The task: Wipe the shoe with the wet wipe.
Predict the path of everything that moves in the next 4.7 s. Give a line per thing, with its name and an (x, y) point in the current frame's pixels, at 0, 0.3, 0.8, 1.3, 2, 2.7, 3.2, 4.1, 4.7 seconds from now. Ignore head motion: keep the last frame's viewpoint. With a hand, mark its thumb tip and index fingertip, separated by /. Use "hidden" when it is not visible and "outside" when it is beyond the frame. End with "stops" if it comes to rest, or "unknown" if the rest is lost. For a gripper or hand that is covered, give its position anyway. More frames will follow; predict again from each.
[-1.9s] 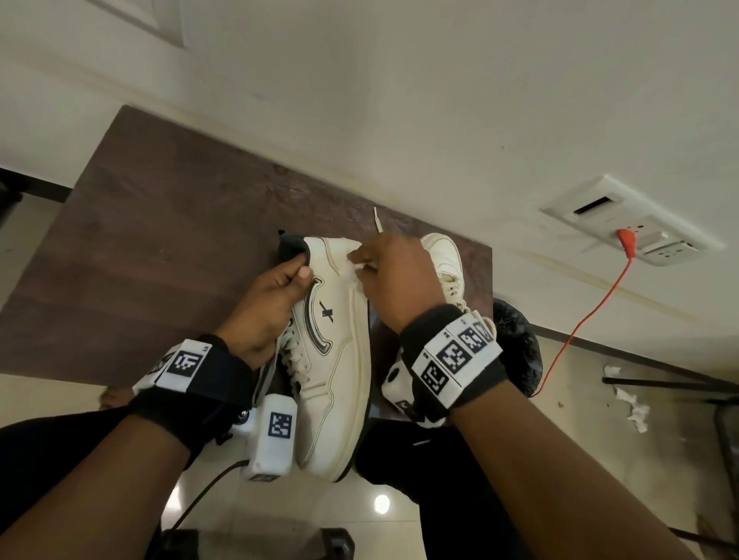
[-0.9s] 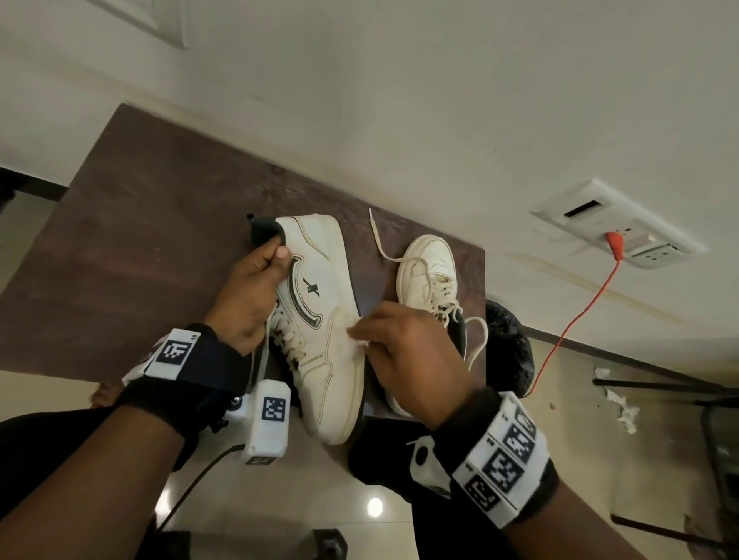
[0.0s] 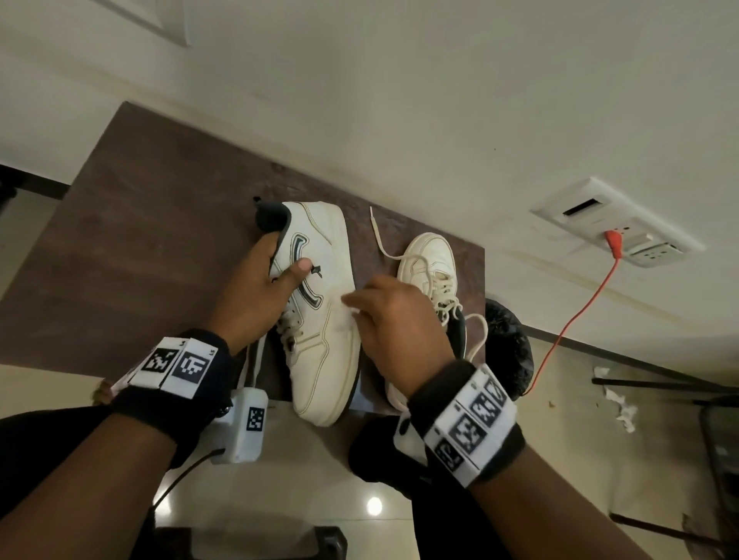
white sneaker with green lining: (314, 306) (313, 309) (324, 307) (333, 298) (336, 287) (312, 287) (309, 286) (315, 283) (314, 265)
white wet wipe: (349, 309) (338, 285) (335, 290) hidden hidden hidden (359, 307) (360, 378) (369, 332)
left hand: (307, 258)/(308, 235) (302, 258)/(301, 240) (319, 276)/(321, 232) (322, 279)/(326, 245) (329, 266)/(320, 228) (296, 265)/(295, 241) (289, 263)/(284, 244) (296, 263)/(290, 239) (299, 228)/(287, 207)
right hand: (360, 322)/(342, 308) (349, 281)/(332, 269) (352, 295)/(338, 288) (362, 381)/(342, 376) (350, 395)/(343, 377) (349, 365)/(341, 350) (373, 312)/(350, 298) (361, 378)/(349, 362) (388, 332)/(372, 317)

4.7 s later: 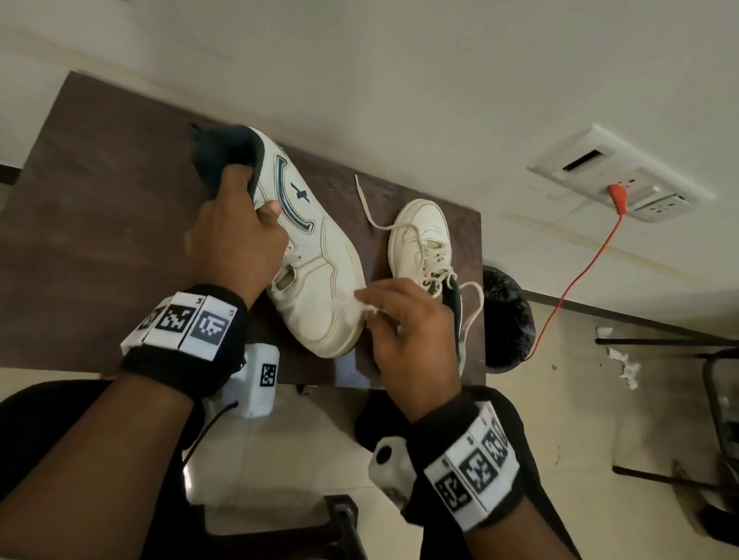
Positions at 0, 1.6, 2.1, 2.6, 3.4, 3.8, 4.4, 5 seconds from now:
white sneaker with green lining: (294, 240) hidden hidden (338, 234) (344, 221) (350, 228) (284, 264) (258, 263)
white wet wipe: (356, 308) (484, 232) (454, 262) (444, 221) (428, 212) (363, 274) (322, 298) (316, 270)
right hand: (376, 307)/(358, 292) (513, 256)/(502, 222) (462, 285)/(456, 263) (466, 223)/(446, 202) (434, 224)/(433, 202) (373, 285)/(359, 275) (332, 305)/(319, 299) (336, 276)/(319, 267)

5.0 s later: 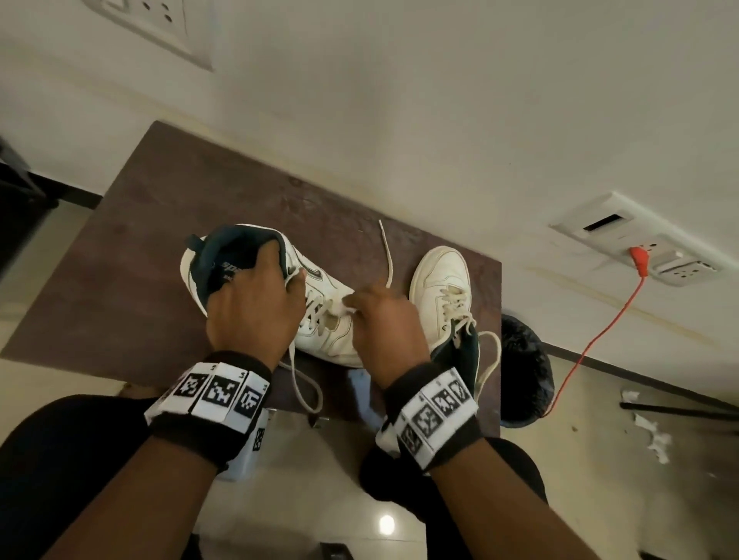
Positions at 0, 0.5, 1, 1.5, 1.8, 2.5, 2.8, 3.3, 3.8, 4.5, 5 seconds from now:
white wet wipe: (341, 306) (341, 343) (367, 322) (379, 305) (382, 329) (385, 323) (393, 317) (391, 315) (311, 325) (318, 335) (350, 335)
left hand: (302, 268)/(281, 251) (304, 260)/(288, 251) (301, 256)/(283, 239) (300, 257)/(284, 242) (301, 258)/(285, 244) (300, 258)/(282, 240) (300, 256)/(282, 240) (291, 318)/(280, 299) (295, 342)/(303, 326) (313, 309)/(315, 294) (359, 332)/(347, 304)
right hand: (359, 313)/(343, 303) (343, 344)/(333, 342) (371, 327)/(352, 315) (381, 311)/(366, 299) (383, 339)/(369, 326) (391, 331)/(378, 318) (394, 329)/(385, 315) (390, 326)/(390, 317) (331, 344)/(322, 330) (333, 341)/(329, 332) (390, 350)/(398, 343)

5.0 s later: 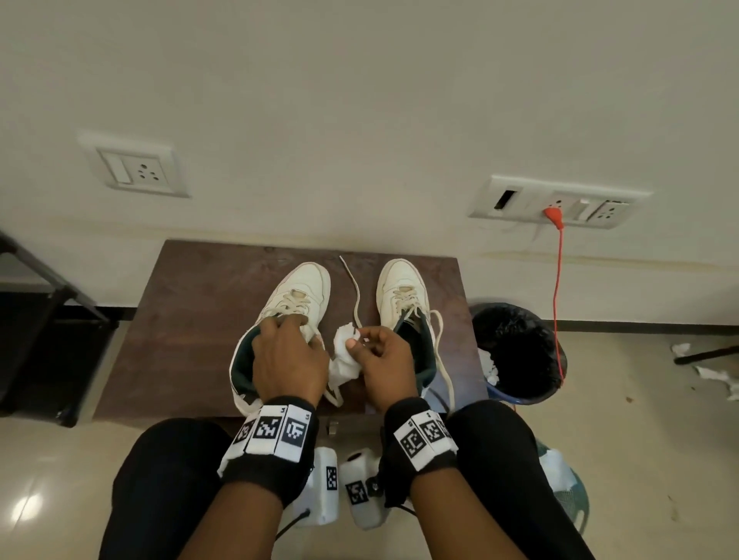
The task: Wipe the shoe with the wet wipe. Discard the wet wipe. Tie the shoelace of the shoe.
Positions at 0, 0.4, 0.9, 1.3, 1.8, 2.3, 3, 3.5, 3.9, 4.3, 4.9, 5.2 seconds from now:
white sneaker with green lining: (408, 323) (408, 323) (408, 323) (408, 323) (408, 323) (407, 332) (407, 334) (407, 332) (405, 331) (407, 331) (411, 338) (404, 352)
white wet wipe: (344, 352) (388, 339) (475, 367) (513, 358) (489, 363) stops
white shoelace: (406, 305) (406, 305) (406, 305) (406, 305) (406, 305) (406, 305) (418, 311) (430, 300) stops
left hand: (314, 331)/(304, 316) (386, 341)/(390, 326) (498, 352)/(490, 355) (504, 351)/(500, 353) (508, 360)/(507, 362) (406, 341)/(381, 334) (390, 359)/(378, 342) (407, 345)/(410, 325) (407, 352)/(399, 340) (406, 324)/(407, 319) (409, 346)/(408, 351) (384, 345)/(385, 338)
right hand: (347, 341)/(351, 334) (403, 361)/(409, 338) (505, 372)/(512, 371) (543, 371)/(548, 355) (503, 375)/(503, 367) (415, 337)/(429, 329) (464, 321)/(457, 321) (433, 326)/(438, 296) (422, 337)/(424, 346) (429, 332)/(426, 343) (418, 351)/(416, 357) (416, 366)/(417, 375)

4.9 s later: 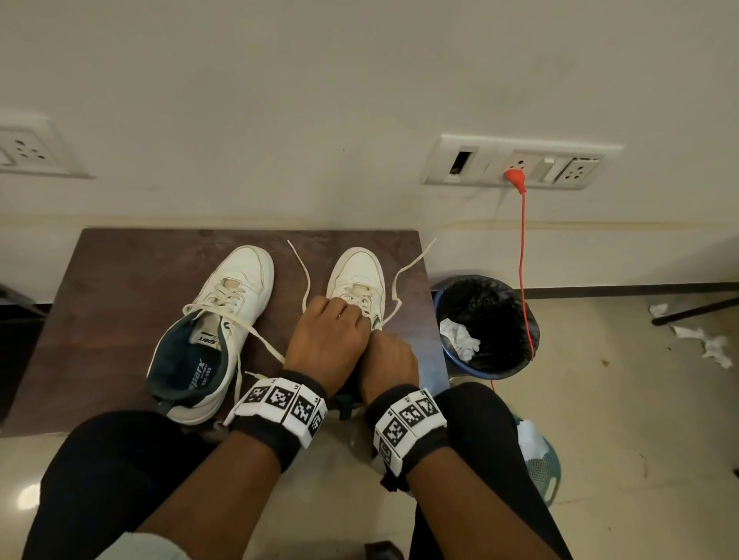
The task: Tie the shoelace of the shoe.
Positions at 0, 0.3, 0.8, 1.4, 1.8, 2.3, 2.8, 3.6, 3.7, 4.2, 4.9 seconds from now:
white sneaker with green lining: (354, 326) (345, 343) (342, 349) stops
white shoelace: (359, 300) (359, 300) (336, 316) (338, 318) (334, 315) (340, 306) (346, 308) (352, 298) (351, 296) (341, 296) (343, 335)
left hand: (351, 335)/(351, 341) (321, 336)/(323, 328) (320, 320)/(309, 327) (314, 323)/(310, 360) (320, 284)/(332, 287) (340, 282)/(340, 307) (354, 319)/(356, 322) (358, 319)/(354, 319) (351, 314)/(344, 304) (325, 290)/(332, 262) (262, 319)/(258, 301)
right hand: (365, 339)/(365, 345) (361, 356)/(363, 365) (354, 303)/(354, 321) (359, 289)/(354, 304) (351, 310)/(338, 296) (353, 286)/(345, 305) (357, 273)/(353, 301) (418, 230)/(362, 287) (406, 230)/(362, 286) (409, 234)/(366, 285) (446, 334)/(447, 332)

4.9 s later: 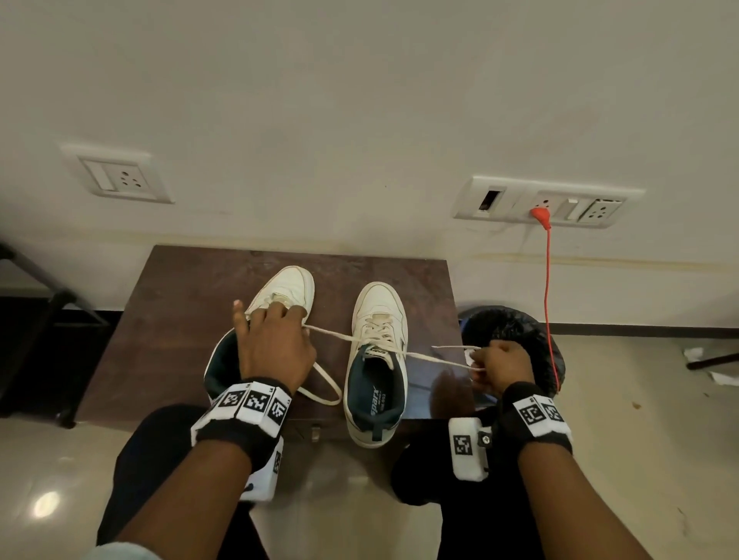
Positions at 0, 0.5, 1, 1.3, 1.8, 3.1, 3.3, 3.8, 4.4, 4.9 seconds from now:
white shoelace: (381, 346) (377, 343) (380, 344) (379, 346) (381, 331) (384, 331) (379, 335) (377, 336) (379, 345) (379, 346)
left hand: (306, 330)/(303, 314) (353, 345)/(357, 345) (342, 336)/(336, 344) (337, 340)/(335, 351) (378, 315)/(383, 316) (384, 320)/(388, 329) (387, 342)/(385, 324) (377, 331)/(364, 333) (354, 336)/(331, 353) (349, 337)/(330, 349)
right hand: (473, 356)/(473, 355) (392, 351)/(392, 339) (424, 344)/(425, 353) (421, 341)/(423, 359) (390, 310)/(382, 319) (388, 319)/(383, 333) (390, 321)/(385, 333) (380, 333)/(382, 333) (422, 338)/(427, 356) (425, 336)/(430, 351)

